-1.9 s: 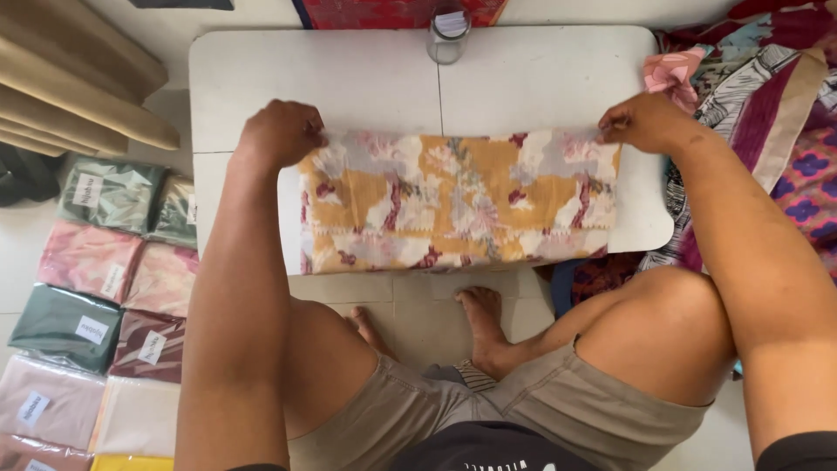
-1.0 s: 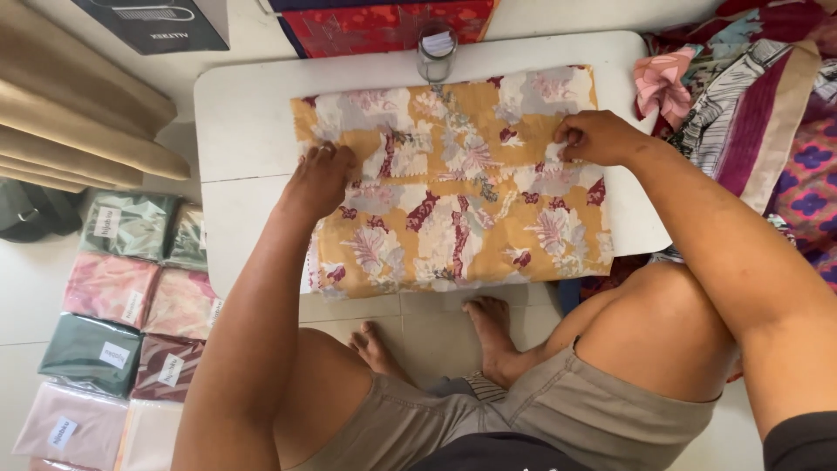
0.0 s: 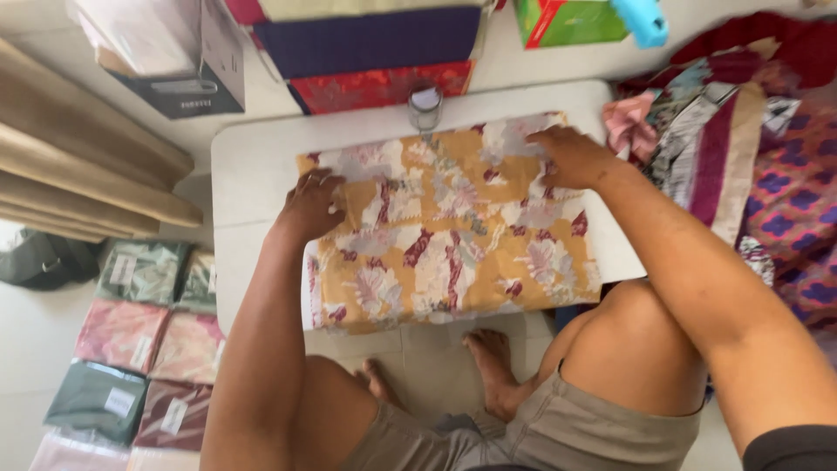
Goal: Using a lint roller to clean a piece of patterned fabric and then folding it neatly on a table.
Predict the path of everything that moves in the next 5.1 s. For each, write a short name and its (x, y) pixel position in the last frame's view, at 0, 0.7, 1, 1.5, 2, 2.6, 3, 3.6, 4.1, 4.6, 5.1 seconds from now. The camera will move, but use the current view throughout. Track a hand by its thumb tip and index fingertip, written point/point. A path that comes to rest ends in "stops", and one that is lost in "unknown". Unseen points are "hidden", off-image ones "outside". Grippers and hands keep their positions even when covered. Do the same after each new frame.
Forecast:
blue lint roller: (638, 16) outside (498, 18) (470, 180) (594, 159) (568, 128) (565, 136) (464, 150) (519, 149) (527, 136) (509, 145)
left hand: (342, 215)/(342, 181) (363, 255)/(359, 221) (345, 257)/(342, 214) (354, 241)/(355, 221) (349, 237)/(353, 221) (351, 233)/(345, 211) (352, 231)/(346, 211) (351, 231)/(341, 201) (349, 234)/(345, 211) (348, 237)/(343, 214) (343, 231)/(338, 213)
right hand: (548, 183)/(530, 140) outside (567, 97)/(540, 29) (500, 183)/(479, 170) (630, 167)/(620, 150) (585, 136)/(579, 122) (585, 138)/(577, 128) (490, 151)/(470, 139) (542, 151)/(528, 137) (551, 134)/(536, 120) (530, 143)/(513, 130)

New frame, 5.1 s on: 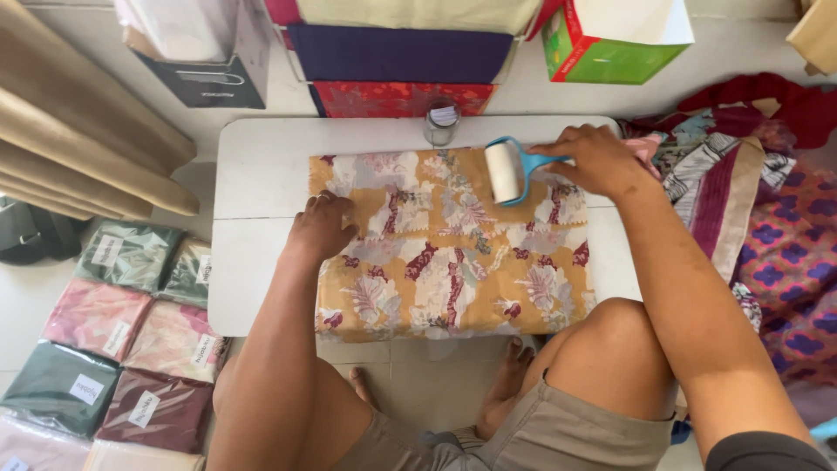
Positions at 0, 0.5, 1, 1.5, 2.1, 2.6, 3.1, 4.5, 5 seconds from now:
blue lint roller: (521, 167) (403, 168) (324, 168) (323, 169) (337, 206) (438, 205) (599, 216) (593, 259) (587, 247)
left hand: (354, 231)/(350, 213) (338, 234)/(327, 207) (321, 227)/(300, 195) (308, 212)/(292, 193) (313, 203)/(313, 174) (342, 230)/(343, 211) (346, 230)/(351, 207) (374, 264)/(370, 228) (377, 263)/(370, 230)
right hand: (550, 168)/(534, 153) (424, 168)/(411, 152) (345, 167)/(328, 153) (345, 170)/(330, 153) (358, 208)/(347, 195) (469, 214)/(453, 193) (631, 232)/(621, 210) (602, 279)/(603, 261) (593, 273)/(597, 251)

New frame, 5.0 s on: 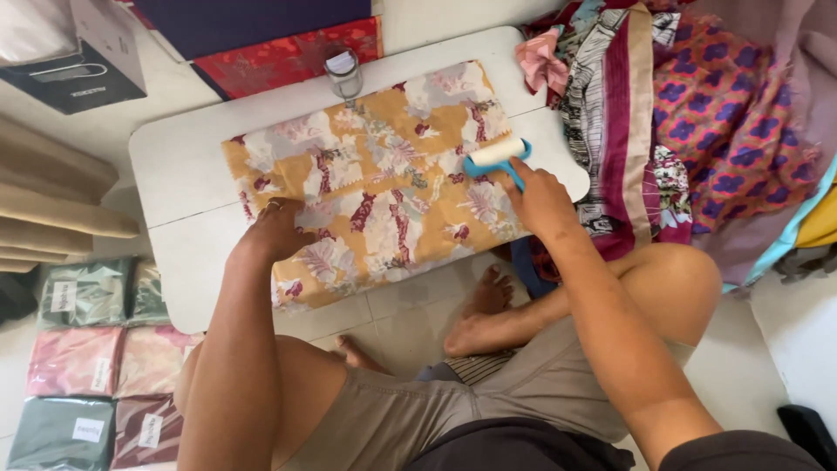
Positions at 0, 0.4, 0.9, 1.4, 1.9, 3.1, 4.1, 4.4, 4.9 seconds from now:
blue lint roller: (501, 161) (524, 225) (443, 184) (440, 167) (431, 196) (350, 131) (403, 266) (369, 257) (302, 125)
left hand: (313, 238)/(298, 209) (314, 243)/(294, 207) (311, 237)/(297, 211) (305, 228)/(288, 201) (300, 235)/(287, 205) (286, 231)/(276, 198) (268, 268)/(264, 206) (263, 253)/(255, 204) (238, 247)/(248, 202)
right hand: (511, 184)/(512, 163) (540, 253)/(538, 227) (455, 213)/(453, 186) (446, 189)/(453, 171) (438, 225)/(439, 201) (362, 156)/(364, 126) (415, 300)/(419, 268) (380, 289)/(380, 258) (313, 145)/(314, 121)

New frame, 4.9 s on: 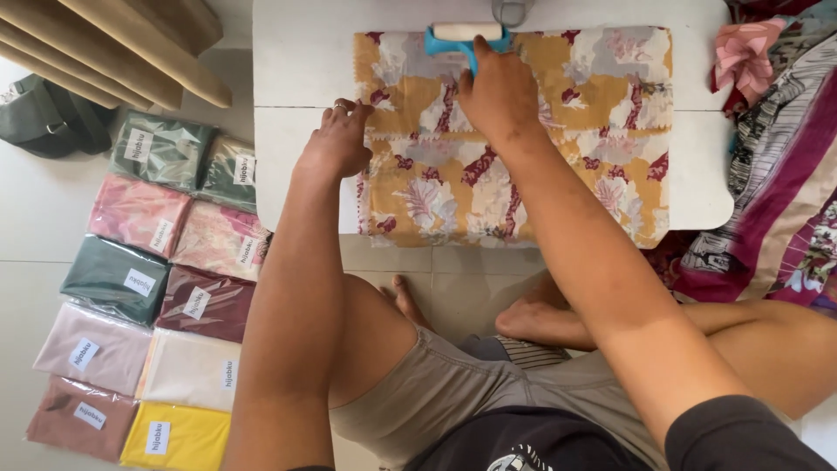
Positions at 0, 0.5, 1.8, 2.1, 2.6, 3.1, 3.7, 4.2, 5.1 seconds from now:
blue lint roller: (468, 43) (459, 218) (404, 157) (400, 52) (399, 190) (406, 225) (474, 216) (680, 204) (429, 194)
left hand: (345, 156)/(366, 109) (366, 152)/(373, 115) (352, 137)/(349, 105) (344, 136)/(342, 102) (348, 137)/(344, 103) (351, 151)/(355, 118) (372, 225)/(375, 162) (369, 230)/(376, 154) (359, 173)/(357, 136)
right hand: (471, 71)/(482, 42) (453, 259)/(467, 224) (408, 183)/(415, 173) (406, 75)/(414, 52) (387, 238)/(406, 199) (398, 266)/(409, 231) (506, 223)/(487, 212) (724, 216)/(697, 198) (451, 200)/(437, 194)

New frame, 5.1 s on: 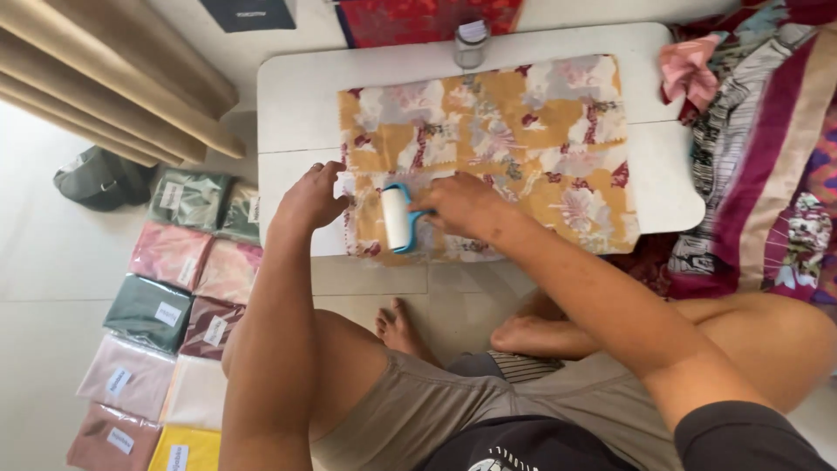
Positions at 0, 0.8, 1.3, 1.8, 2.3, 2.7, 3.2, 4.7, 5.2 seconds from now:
blue lint roller: (407, 216) (512, 193) (640, 178) (469, 191) (353, 201) outside outside hidden hidden
left hand: (343, 202)/(340, 170) (347, 219)/(353, 196) (334, 218)/(352, 192) (331, 197)/(336, 177) (325, 195)/(331, 171) (347, 205)/(349, 182) (372, 225)/(375, 208) (446, 257)/(455, 236) (415, 256)/(426, 239)
right hand: (427, 220)/(415, 215) (542, 204)/(529, 187) (683, 186)/(660, 169) (492, 191)/(476, 183) (372, 205)/(357, 195) (664, 8)/outside outside (651, 217)/(638, 206) (661, 206)/(651, 198)

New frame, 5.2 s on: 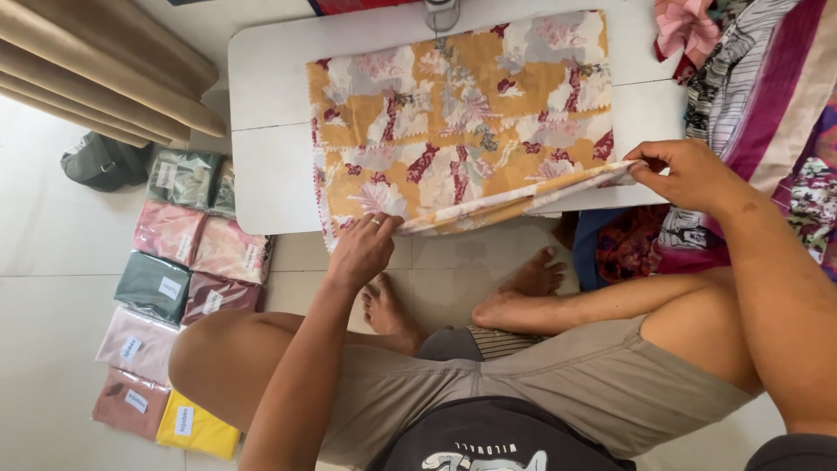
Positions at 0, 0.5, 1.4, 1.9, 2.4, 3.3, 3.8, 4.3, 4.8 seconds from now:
yellow floral patterned fabric: (463, 131) (461, 132) (456, 109) (455, 91) (458, 90) (449, 93) (448, 116) (438, 127) (438, 127)
blue lint roller: hidden hidden outside outside outside outside outside outside (436, 10)
left hand: (387, 235)/(396, 218) (345, 226)/(346, 212) (307, 98)/(309, 95) (304, 57)/(310, 60) (316, 65)/(312, 56) (375, 118)/(353, 78) (371, 147)/(342, 98) (370, 172)/(358, 137) (356, 166)/(360, 137)
right hand: (639, 173)/(630, 165) (637, 166)/(629, 161) (624, 45)/(622, 43) (610, 3)/outside outside (530, 88)/(541, 28) (543, 94)/(552, 32) outside (479, 28)/outside

